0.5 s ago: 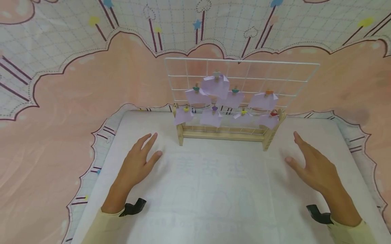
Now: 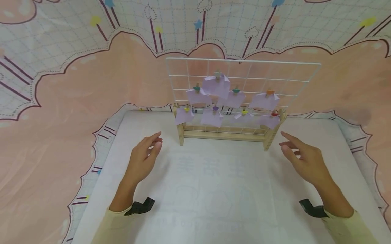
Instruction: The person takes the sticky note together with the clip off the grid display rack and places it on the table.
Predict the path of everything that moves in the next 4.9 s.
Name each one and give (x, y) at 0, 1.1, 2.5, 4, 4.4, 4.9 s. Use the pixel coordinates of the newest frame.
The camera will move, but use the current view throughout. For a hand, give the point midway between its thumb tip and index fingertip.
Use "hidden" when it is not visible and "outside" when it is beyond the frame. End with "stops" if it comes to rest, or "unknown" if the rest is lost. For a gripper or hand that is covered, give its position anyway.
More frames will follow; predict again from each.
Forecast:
left hand: (158, 138) (176, 126) (190, 113) (197, 101) (198, 97) (199, 89)
right hand: (277, 139) (261, 131) (247, 122) (235, 106) (231, 99) (226, 91)

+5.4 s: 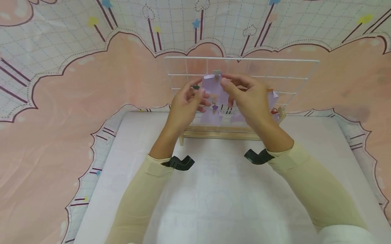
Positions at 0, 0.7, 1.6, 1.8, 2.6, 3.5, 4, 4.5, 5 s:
purple sticky note: (213, 85) (211, 86) (211, 86) (211, 86) (212, 87) (214, 94) (210, 103) (206, 110) (201, 115)
wooden clip with pale decoration: (217, 75) hidden hidden hidden hidden (234, 79) (234, 88) (240, 103) (246, 111)
left hand: (200, 83) (201, 82) (202, 85) (201, 85) (202, 86) (198, 94) (195, 103) (191, 110) (185, 116)
right hand: (217, 79) (207, 67) (208, 69) (208, 70) (209, 70) (233, 68) (234, 83) (239, 97) (245, 109)

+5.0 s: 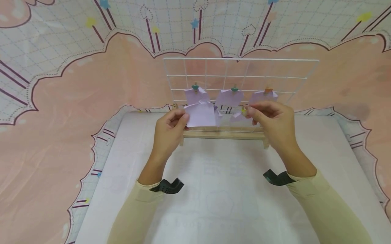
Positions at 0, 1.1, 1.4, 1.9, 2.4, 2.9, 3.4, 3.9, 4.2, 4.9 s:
purple sticky note: (200, 115) (195, 128) (193, 131) (191, 134) (186, 137) (183, 140) (183, 145) (184, 149) (184, 152) (185, 155)
wooden clip with pale decoration: (245, 111) (256, 127) (257, 131) (259, 135) (259, 138) (258, 141) (257, 145) (258, 149) (258, 153) (256, 158)
left hand: (185, 116) (180, 128) (179, 130) (177, 134) (173, 138) (170, 141) (170, 146) (171, 151) (172, 155) (174, 157)
right hand: (244, 109) (256, 125) (257, 128) (257, 134) (259, 137) (259, 140) (258, 146) (259, 150) (259, 153) (256, 157)

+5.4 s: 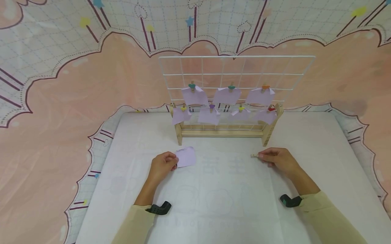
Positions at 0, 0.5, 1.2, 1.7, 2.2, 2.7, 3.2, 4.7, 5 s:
left hand: (174, 159) (174, 161) (174, 161) (174, 161) (174, 160) (174, 158) (173, 151) (184, 122) (185, 118)
right hand: (255, 155) (255, 156) (254, 156) (254, 155) (255, 154) (256, 153) (252, 143) (226, 118) (223, 115)

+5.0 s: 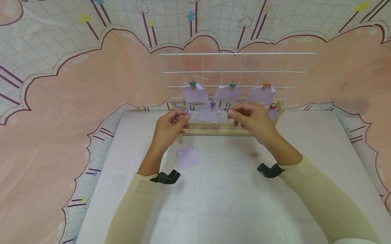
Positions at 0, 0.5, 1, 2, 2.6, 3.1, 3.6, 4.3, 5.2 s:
purple sticky note: (195, 94) (195, 94) (195, 94) (195, 94) (191, 93) (190, 93) (190, 92) (190, 94) (195, 102)
wooden clip with teal decoration: (192, 84) (192, 84) (192, 84) (192, 84) (192, 84) (194, 81) hidden hidden (198, 92)
left hand: (185, 116) (186, 110) (185, 105) (183, 98) (183, 98) (185, 98) (185, 97) (184, 98) (183, 106)
right hand: (224, 113) (219, 106) (209, 100) (189, 84) (185, 79) (186, 80) (188, 82) (190, 81) (196, 88)

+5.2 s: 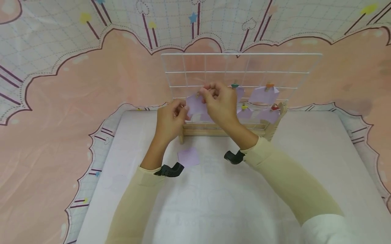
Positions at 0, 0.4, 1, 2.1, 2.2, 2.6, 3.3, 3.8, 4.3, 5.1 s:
purple sticky note: (195, 104) (199, 115) (199, 118) (202, 124) (203, 125) (202, 128) (198, 132) (197, 134) (195, 137) (193, 145)
wooden clip with teal decoration: (199, 94) (202, 104) (202, 109) (211, 111) (213, 111) (219, 113) (235, 118) (241, 124) (247, 130) (253, 140)
left hand: (184, 108) (185, 117) (185, 121) (188, 126) (188, 126) (187, 129) (184, 134) (183, 137) (182, 141) (180, 149)
right hand: (197, 90) (201, 100) (201, 106) (212, 108) (214, 108) (220, 110) (233, 117) (240, 121) (247, 127) (253, 137)

